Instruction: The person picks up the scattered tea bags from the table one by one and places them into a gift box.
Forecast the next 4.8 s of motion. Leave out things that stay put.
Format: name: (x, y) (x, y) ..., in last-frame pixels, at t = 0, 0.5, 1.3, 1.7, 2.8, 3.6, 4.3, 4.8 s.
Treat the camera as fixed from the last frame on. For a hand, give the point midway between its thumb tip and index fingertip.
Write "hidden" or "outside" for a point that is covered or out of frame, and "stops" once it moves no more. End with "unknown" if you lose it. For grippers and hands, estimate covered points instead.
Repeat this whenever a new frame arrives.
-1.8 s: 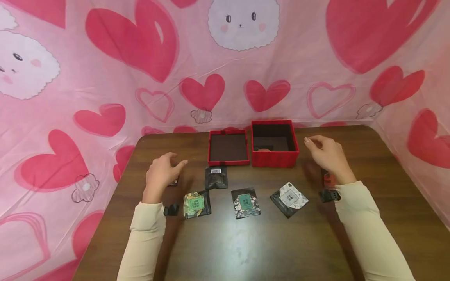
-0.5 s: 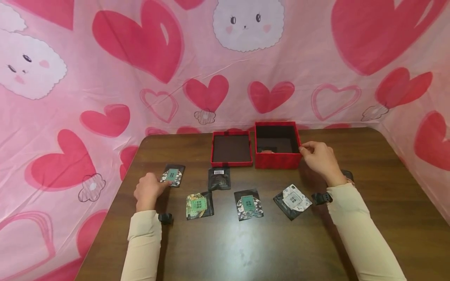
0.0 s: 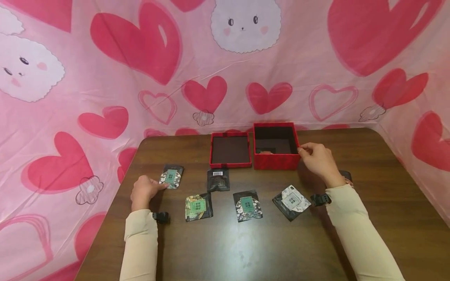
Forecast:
teal-label floral tea bag: (172, 176) (171, 176) (174, 165) (180, 159) (217, 142) (239, 136) (259, 133) (275, 131)
left hand: (160, 190) (159, 186) (158, 170) (165, 164) (202, 144) (225, 137) (245, 134) (259, 130)

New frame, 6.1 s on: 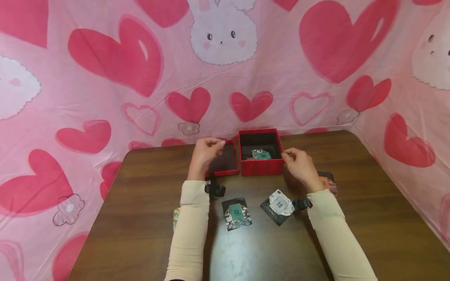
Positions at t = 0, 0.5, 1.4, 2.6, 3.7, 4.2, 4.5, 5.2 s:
black tea bag with barcode: (203, 190) (203, 190) (203, 190) (201, 190) (198, 186) (199, 182) (201, 175) (207, 164)
left hand: (224, 142) (209, 149) (190, 170) (194, 182) (189, 178) (191, 171) (191, 165) (197, 154)

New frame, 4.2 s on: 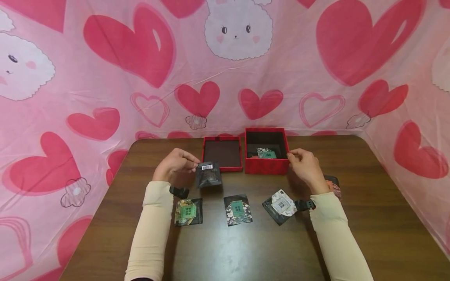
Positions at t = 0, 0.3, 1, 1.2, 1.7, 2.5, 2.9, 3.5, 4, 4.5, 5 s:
black tea bag with barcode: (208, 175) (209, 168) (217, 157) (221, 155) (229, 150) (243, 145) (249, 145) (254, 144) (257, 144) (263, 144) (265, 143)
left hand: (196, 165) (197, 159) (203, 148) (207, 146) (216, 142) (229, 138) (234, 138) (239, 138) (243, 138) (249, 137) (251, 137)

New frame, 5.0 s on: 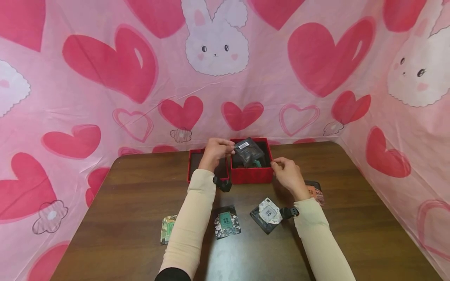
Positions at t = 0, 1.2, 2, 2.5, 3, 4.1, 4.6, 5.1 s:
black tea bag with barcode: (248, 151) (246, 162) stops
green and yellow tea bag: (168, 229) (168, 229) (168, 229) (168, 229) (168, 229) (170, 226) (170, 222) (173, 218)
left hand: (235, 147) (214, 161) (199, 176) (188, 186) (180, 199) (167, 222) (165, 219) (168, 214)

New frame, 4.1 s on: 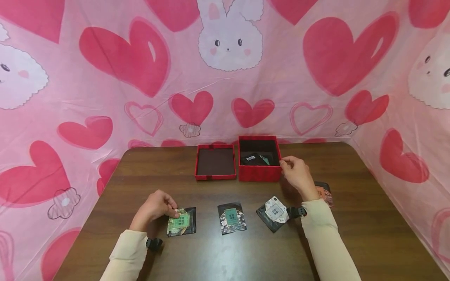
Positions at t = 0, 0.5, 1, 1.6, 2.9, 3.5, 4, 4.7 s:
green and yellow tea bag: (182, 221) (183, 218) (187, 213) (206, 194) (239, 161) (243, 155) (248, 150) (257, 143)
left hand: (175, 215) (173, 212) (175, 209) (194, 192) (227, 160) (232, 155) (237, 150) (248, 143)

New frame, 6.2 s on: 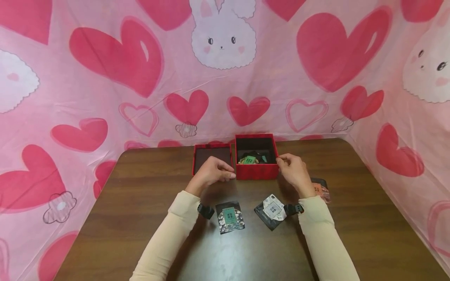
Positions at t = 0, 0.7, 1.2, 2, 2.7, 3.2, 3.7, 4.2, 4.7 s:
teal-label black and white tea bag: (230, 217) (230, 217) (230, 219) (229, 219) (232, 219) (237, 208) (240, 195) (243, 181) (244, 175)
left hand: (235, 176) (240, 195) (238, 207) (233, 208) (232, 204) (232, 195) (233, 182) (235, 169) (235, 163)

